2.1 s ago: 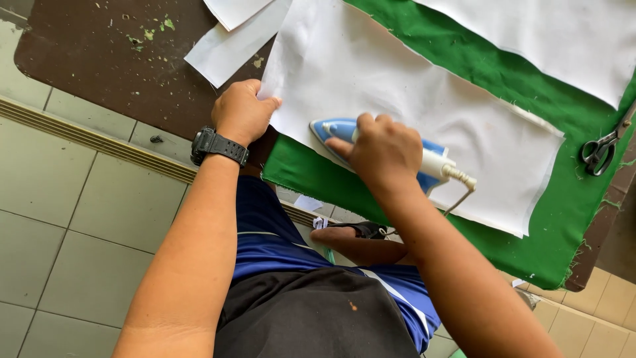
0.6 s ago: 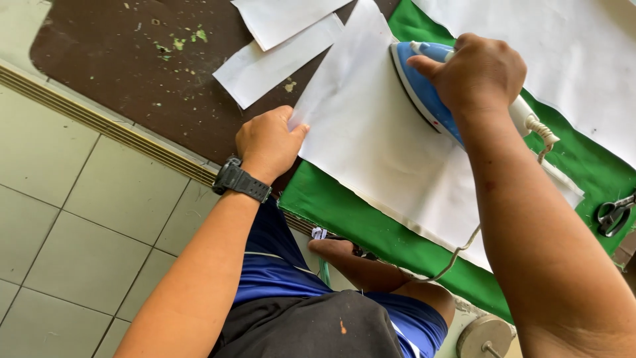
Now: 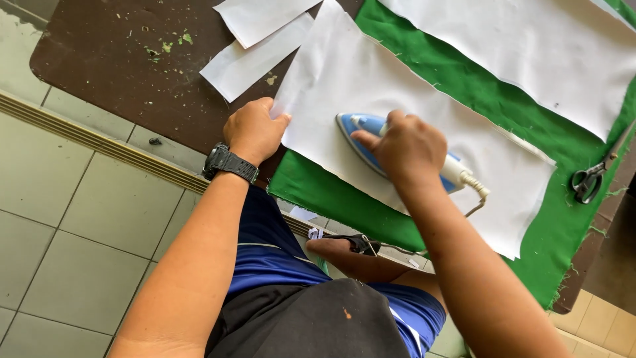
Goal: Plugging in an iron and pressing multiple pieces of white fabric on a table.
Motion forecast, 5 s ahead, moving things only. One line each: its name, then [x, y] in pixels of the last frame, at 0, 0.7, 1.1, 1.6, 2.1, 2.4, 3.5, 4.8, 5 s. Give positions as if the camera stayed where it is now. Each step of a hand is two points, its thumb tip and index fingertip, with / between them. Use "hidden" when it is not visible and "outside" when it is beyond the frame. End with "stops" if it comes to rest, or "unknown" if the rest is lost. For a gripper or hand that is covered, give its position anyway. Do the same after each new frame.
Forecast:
blue and white electric iron: [402, 150] [458, 200] [475, 149] [488, 114] [484, 137] [515, 137] outside [447, 125] [450, 115]
puckered white fabric panel: [407, 134] [402, 131] [397, 125] [390, 125] [390, 129] [394, 135] [441, 178] [459, 176] [459, 176]
left hand: [284, 117]/[277, 114] [386, 168]/[385, 131] [398, 177]/[390, 132] [402, 190]/[395, 138] [422, 208]/[430, 180] [422, 199]/[433, 187] [498, 258]/[500, 227] [351, 163]/[330, 131] [348, 162]/[329, 133]
right hand: [355, 136]/[393, 132] [422, 180]/[455, 179] [435, 129]/[472, 127] [448, 83]/[488, 98] [445, 113]/[488, 126] [481, 103]/[521, 125] [579, 341]/[605, 345] [405, 108]/[444, 107] [410, 95]/[447, 93]

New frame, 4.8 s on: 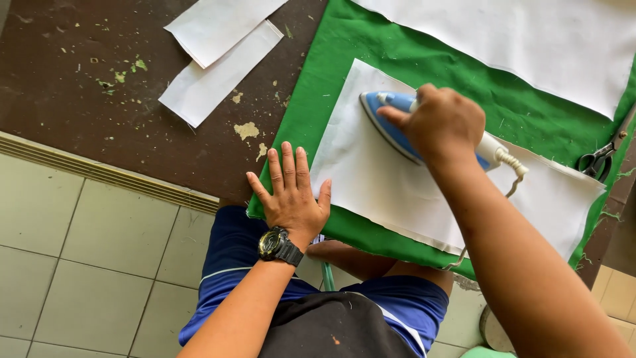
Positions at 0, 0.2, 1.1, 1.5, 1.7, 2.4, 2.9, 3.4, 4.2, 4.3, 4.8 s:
blue and white electric iron: [427, 129] [429, 117] [393, 217] [393, 212] [399, 191] [425, 95] [419, 162] [431, 205] [450, 174] [450, 205] [470, 285]
left hand: [328, 180]/[300, 149] [323, 179]/[300, 151] [306, 188]/[302, 161] [314, 185]/[302, 159] [313, 184]/[301, 158] [313, 180]/[302, 154] [312, 186]/[302, 158] [313, 185]/[304, 157] [364, 226]/[360, 189] [350, 203]/[331, 168] [334, 152]/[331, 149]
right hand: [380, 115]/[423, 109] [383, 101]/[424, 93] [346, 209]/[382, 202] [346, 205]/[384, 197] [352, 180]/[392, 173] [379, 74]/[425, 79] [368, 148]/[408, 140] [381, 196]/[421, 192] [406, 165]/[444, 157] [404, 192]/[442, 186] [426, 275]/[461, 270]

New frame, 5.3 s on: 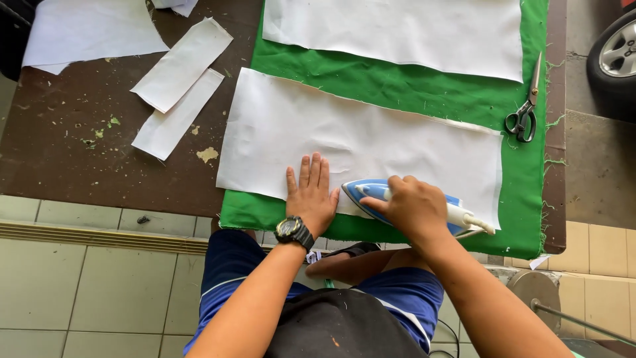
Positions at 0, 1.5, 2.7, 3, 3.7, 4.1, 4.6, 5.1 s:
blue and white electric iron: [407, 206] [360, 170] [402, 233] [371, 212] [343, 185] [347, 194] stops
puckered white fabric panel: [362, 151] [373, 163] stops
left hand: [336, 190]/[325, 160] [271, 177]/[241, 153] [393, 270]/[394, 246] [358, 225]/[355, 222] [342, 174]/[335, 166] [346, 182]/[336, 176] [352, 186]/[340, 174] [349, 188]/[343, 174]
right hand: [364, 200]/[395, 193] [317, 171]/[349, 162] [404, 248]/[419, 223] [374, 220]/[389, 193] [360, 175]/[350, 184] [368, 181]/[350, 173] [371, 181]/[365, 167] [377, 186]/[358, 178]

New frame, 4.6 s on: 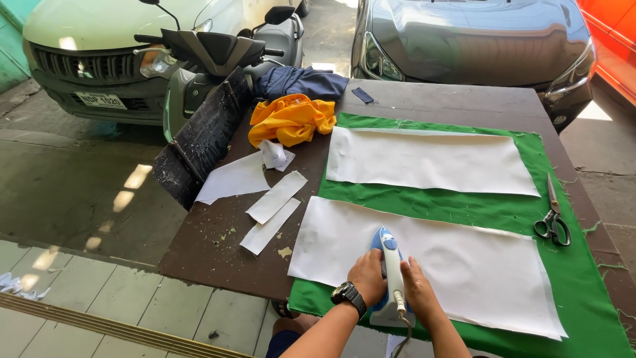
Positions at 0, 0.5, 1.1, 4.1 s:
blue and white electric iron: [391, 275] [391, 274] [391, 276] [595, 273]
left hand: [392, 269]/[383, 261] [390, 271]/[385, 262] [390, 272]/[383, 262] [304, 304]/[302, 295]
right hand: [405, 262]/[404, 258] [410, 264]/[399, 267] [404, 265]/[408, 260] [623, 275]/[607, 278]

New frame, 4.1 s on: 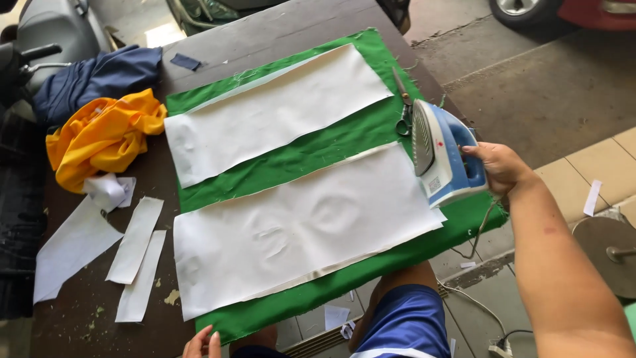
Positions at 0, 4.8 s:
right hand: [464, 146]/[456, 153] [524, 332]/[540, 338]

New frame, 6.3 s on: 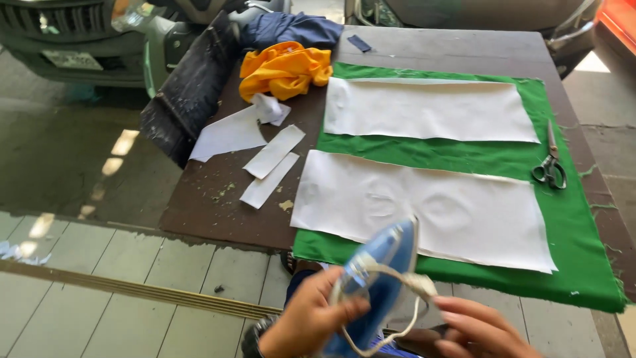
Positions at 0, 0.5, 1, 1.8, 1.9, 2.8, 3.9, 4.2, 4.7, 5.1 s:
blue and white electric iron: [372, 288] [167, 47] [232, 109] [256, 133] [265, 135] [252, 138] stops
puckered white fabric panel: [419, 211] [419, 211] [419, 211] [419, 211] [419, 211] [397, 232] [429, 190] [428, 138] [417, 125] [414, 129]
left hand: [364, 303]/[361, 289] [164, 20]/[160, 52] [231, 100]/[226, 117] [230, 119]/[249, 125] [241, 121]/[257, 128] [295, 134]/[292, 127] [314, 160]/[308, 165] [319, 103]/[317, 106] [341, 105]/[331, 108] [332, 107]/[329, 108]

